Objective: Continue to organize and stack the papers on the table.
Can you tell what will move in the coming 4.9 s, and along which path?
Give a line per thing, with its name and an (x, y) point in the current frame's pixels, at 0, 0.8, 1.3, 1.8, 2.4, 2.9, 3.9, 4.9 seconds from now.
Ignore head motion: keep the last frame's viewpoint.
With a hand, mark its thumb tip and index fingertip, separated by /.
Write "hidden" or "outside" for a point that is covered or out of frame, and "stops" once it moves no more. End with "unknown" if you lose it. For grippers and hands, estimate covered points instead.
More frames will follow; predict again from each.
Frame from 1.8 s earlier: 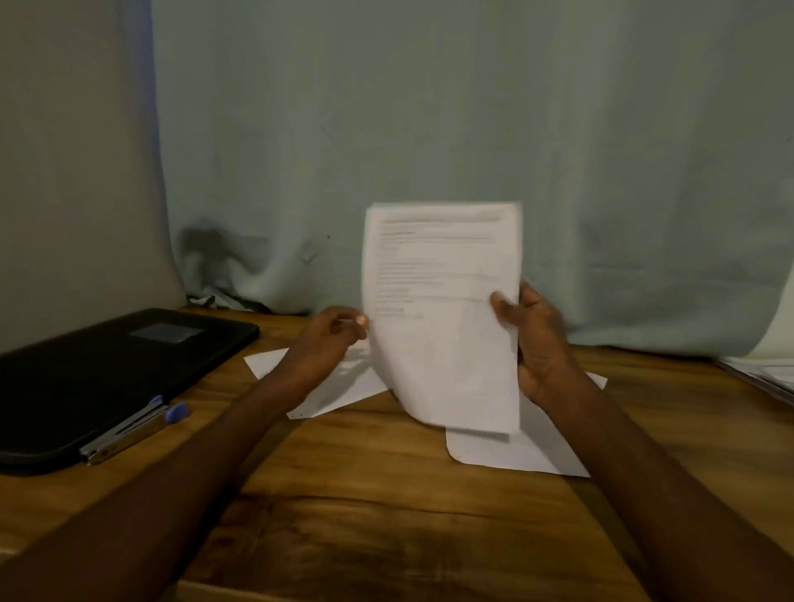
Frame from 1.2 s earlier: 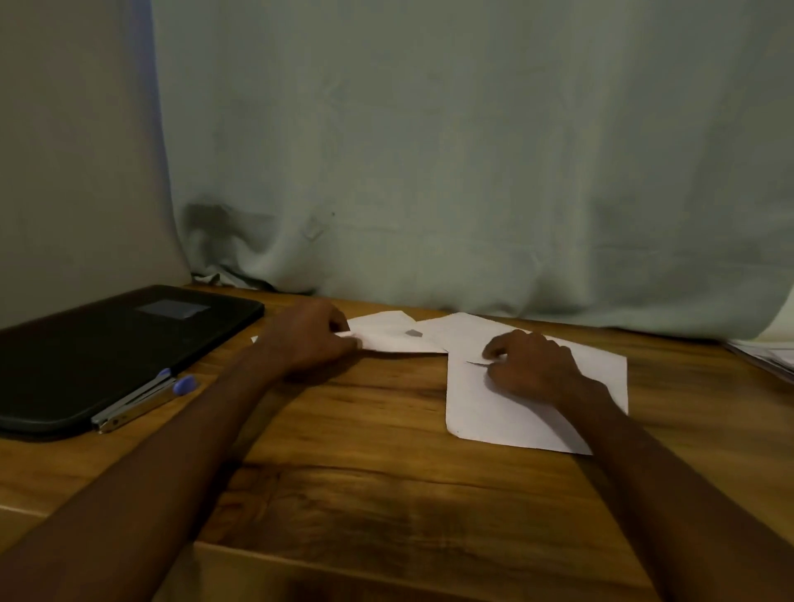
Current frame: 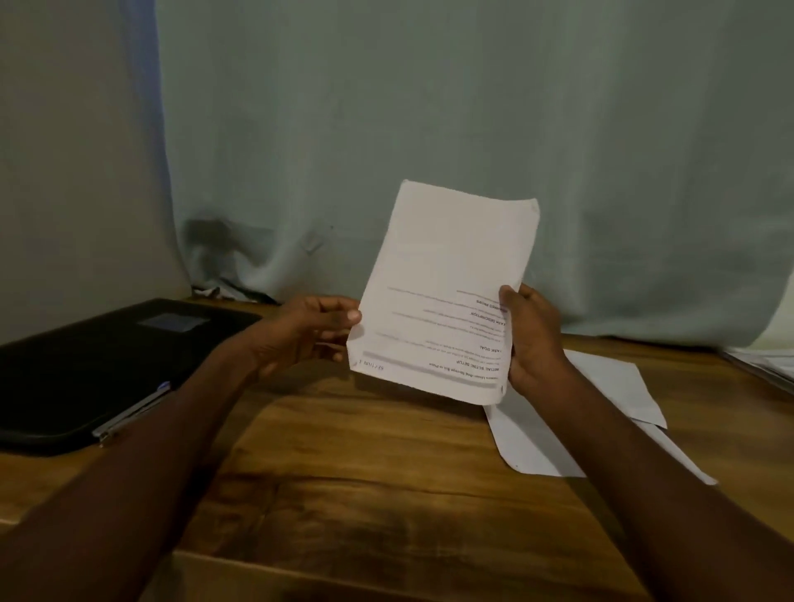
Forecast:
printed paper sheet headed Section 1: (447, 293) (459, 288) (481, 276) (395, 282) (389, 420) (383, 386) (363, 399) (364, 336)
white printed paper sheet: (608, 385) (608, 385) (608, 385) (608, 385) (608, 385) (608, 385) (520, 367) (512, 267)
left hand: (363, 321)/(369, 317) (341, 315)/(350, 311) (342, 277)/(368, 319) (341, 312)/(338, 299) (364, 330)/(370, 327) (342, 323)/(349, 320) (328, 336)/(331, 337) (310, 283)/(326, 273)
right hand: (499, 291)/(493, 286) (501, 303)/(501, 293) (464, 313)/(462, 306) (448, 302)/(448, 302) (454, 292)/(454, 307) (494, 300)/(469, 316) (484, 382)/(488, 368) (568, 256)/(574, 228)

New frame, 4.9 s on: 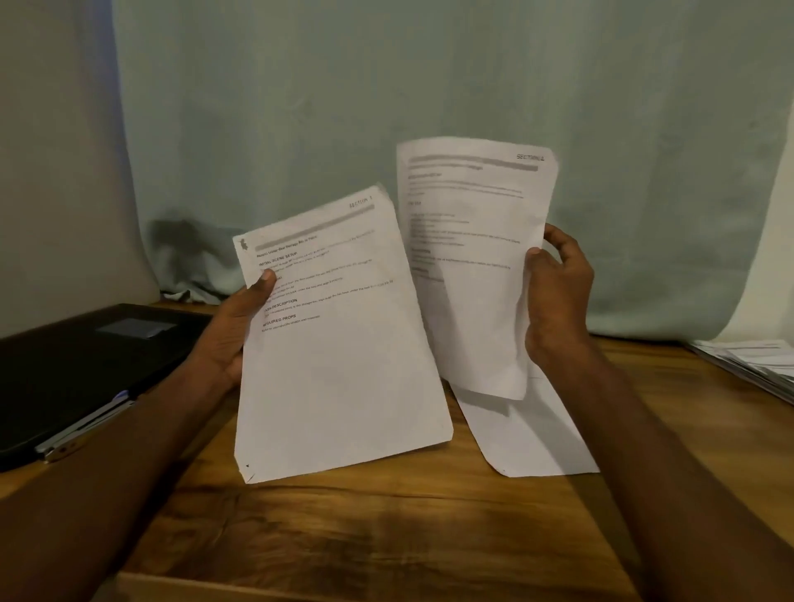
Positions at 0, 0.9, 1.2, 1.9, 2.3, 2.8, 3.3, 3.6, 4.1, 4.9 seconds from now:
printed paper sheet headed Section 1: (335, 338) (351, 373) (350, 401) (375, 453) (357, 452) (358, 448) (382, 445) (370, 409) (353, 381) (354, 373)
white printed paper sheet: (478, 263) (422, 335) (461, 422) (501, 516) (482, 535) hidden hidden hidden hidden (448, 377)
white printed paper sheet: (527, 434) (527, 434) (527, 434) (527, 434) (527, 434) (527, 434) (527, 434) (527, 434) (522, 403) (531, 404)
left hand: (278, 283)/(295, 273) (305, 316)/(312, 311) (320, 325)/(323, 310) (328, 316)/(340, 330) (321, 319)/(331, 324) (318, 317)/(328, 324) (323, 323)/(331, 312) (348, 356)/(363, 342) (324, 349)/(332, 333) (327, 338)/(333, 318)
right hand: (538, 252)/(544, 225) (428, 329)/(428, 308) (438, 288)/(421, 304) (443, 304)/(440, 318) (438, 308)/(438, 331) (439, 308)/(439, 324) (448, 306)/(451, 329) (481, 290)/(465, 313) (487, 381)/(537, 366) (516, 386)/(565, 366)

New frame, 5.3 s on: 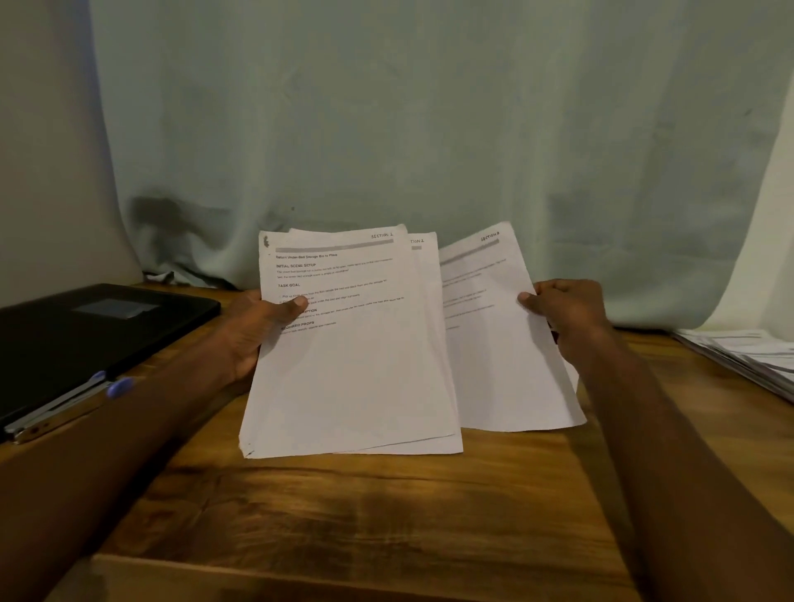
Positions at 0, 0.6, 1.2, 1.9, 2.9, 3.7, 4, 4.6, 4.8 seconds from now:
printed paper sheet headed Section 1: (347, 341) (349, 324) (350, 341) (315, 313) (319, 289) (317, 295) (321, 297) (362, 324) (385, 270)
white printed paper sheet: (432, 329) (431, 295) (430, 291) (372, 280) (377, 189) (385, 220) (382, 229) hidden hidden
white printed paper sheet: (499, 333) (481, 307) (457, 407) hidden hidden hidden hidden hidden hidden
creased printed paper sheet: (571, 375) (571, 375) (571, 375) (489, 350) (468, 228) (435, 297) (435, 291) hidden hidden
left hand: (307, 308)/(313, 288) (299, 297)/(302, 270) (309, 310)/(311, 287) (296, 306)/(285, 281) (287, 281)/(292, 252) (288, 288)/(285, 262) (285, 292)/(281, 266) (326, 314)/(334, 294) (336, 279)/(337, 268)
right hand: (516, 303)/(528, 303) (487, 289)/(484, 286) (410, 299)/(402, 309) (435, 355)/(470, 347) (514, 240)/(501, 239) (458, 286)/(441, 288) (456, 285)/(438, 287) (419, 310)/(415, 305) (435, 276)/(434, 259)

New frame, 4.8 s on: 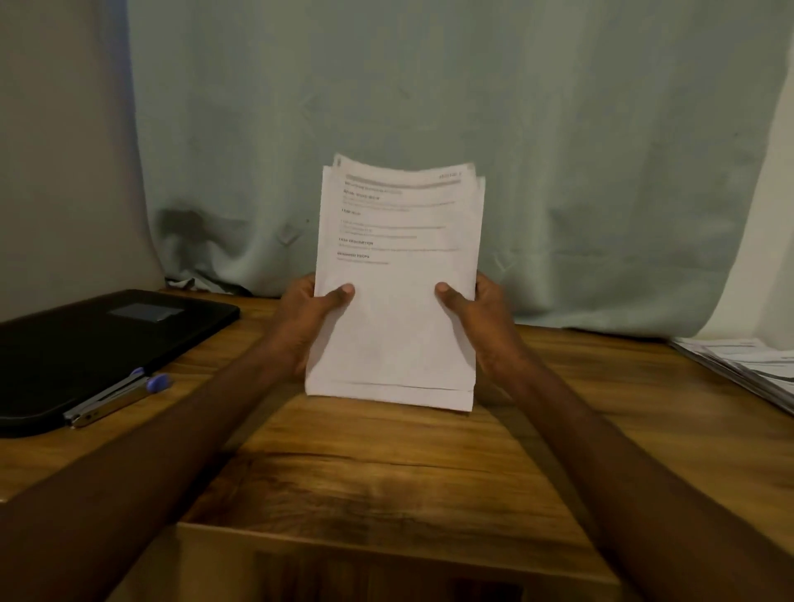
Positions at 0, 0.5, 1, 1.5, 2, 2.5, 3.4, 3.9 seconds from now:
printed paper sheet headed Section 1: (397, 279) (425, 270) (446, 270) (456, 283) (463, 288) (463, 287) (462, 291) (448, 297)
left hand: (352, 286)/(353, 277) (394, 315)/(376, 295) (391, 332)/(382, 317) (373, 343)/(371, 315) (381, 338)/(382, 318) (368, 326)/(365, 311) (364, 329)/(368, 315) (382, 336)/(397, 310)
right hand: (442, 285)/(441, 269) (446, 329)/(460, 311) (459, 317)/(474, 311) (466, 322)/(482, 319) (466, 327)/(475, 324) (465, 328)/(475, 324) (469, 335)/(472, 327) (466, 339)/(461, 324)

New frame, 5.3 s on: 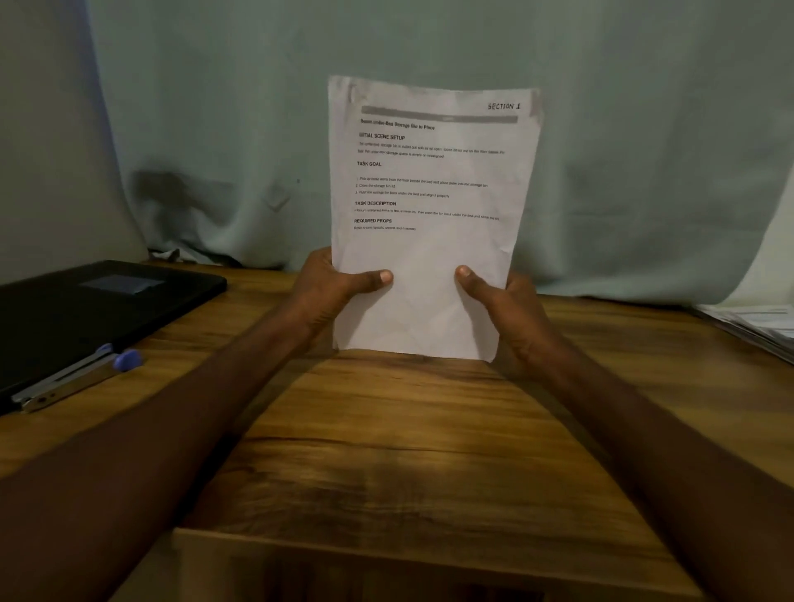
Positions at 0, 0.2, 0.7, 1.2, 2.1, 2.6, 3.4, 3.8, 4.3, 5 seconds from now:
printed paper sheet headed Section 1: (428, 221) (427, 204) (427, 216) (413, 242) (421, 386) (421, 402) (406, 327) (424, 224) (404, 225) (500, 272)
left hand: (391, 277)/(380, 250) (388, 269)/(371, 244) (394, 282)/(374, 263) (373, 267)/(372, 258) (378, 272)/(384, 291) (357, 264)/(355, 289) (371, 285)/(373, 285) (382, 264)/(380, 249) (380, 278)/(369, 258) (493, 309)/(475, 296)
right hand: (459, 265)/(461, 261) (464, 263)/(460, 262) (459, 276)/(464, 275) (443, 297)/(446, 291) (493, 265)/(483, 285) (473, 277)/(465, 295) (469, 285)/(458, 297) (475, 257)/(473, 241) (437, 289)/(444, 284) (548, 316)/(566, 307)

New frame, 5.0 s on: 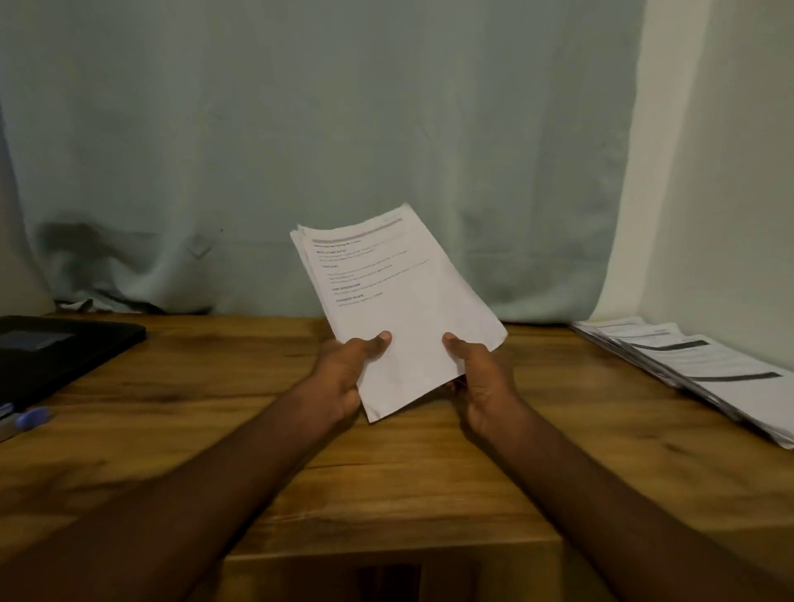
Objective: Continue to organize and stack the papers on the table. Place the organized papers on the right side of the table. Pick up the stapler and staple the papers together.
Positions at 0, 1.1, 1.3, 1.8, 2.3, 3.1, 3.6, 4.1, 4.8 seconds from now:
printed paper sheet headed Section 1: (395, 308) outside outside stops
metal stapler with blue tip: (21, 421) (21, 421) (21, 421) (21, 421) (21, 421) (21, 421) outside hidden hidden
left hand: (394, 339)/(382, 329) (583, 395)/(566, 377) (577, 386)/(567, 369) (487, 363)/(488, 322) (253, 352)/(241, 298) outside outside (148, 377)/(162, 343) (411, 388)/(385, 405)
right hand: (438, 341)/(454, 333) outside outside (597, 336)/(603, 300) (327, 333)/(336, 297) (222, 368)/(210, 365) outside (296, 402)/(278, 390) (495, 410)/(478, 395)

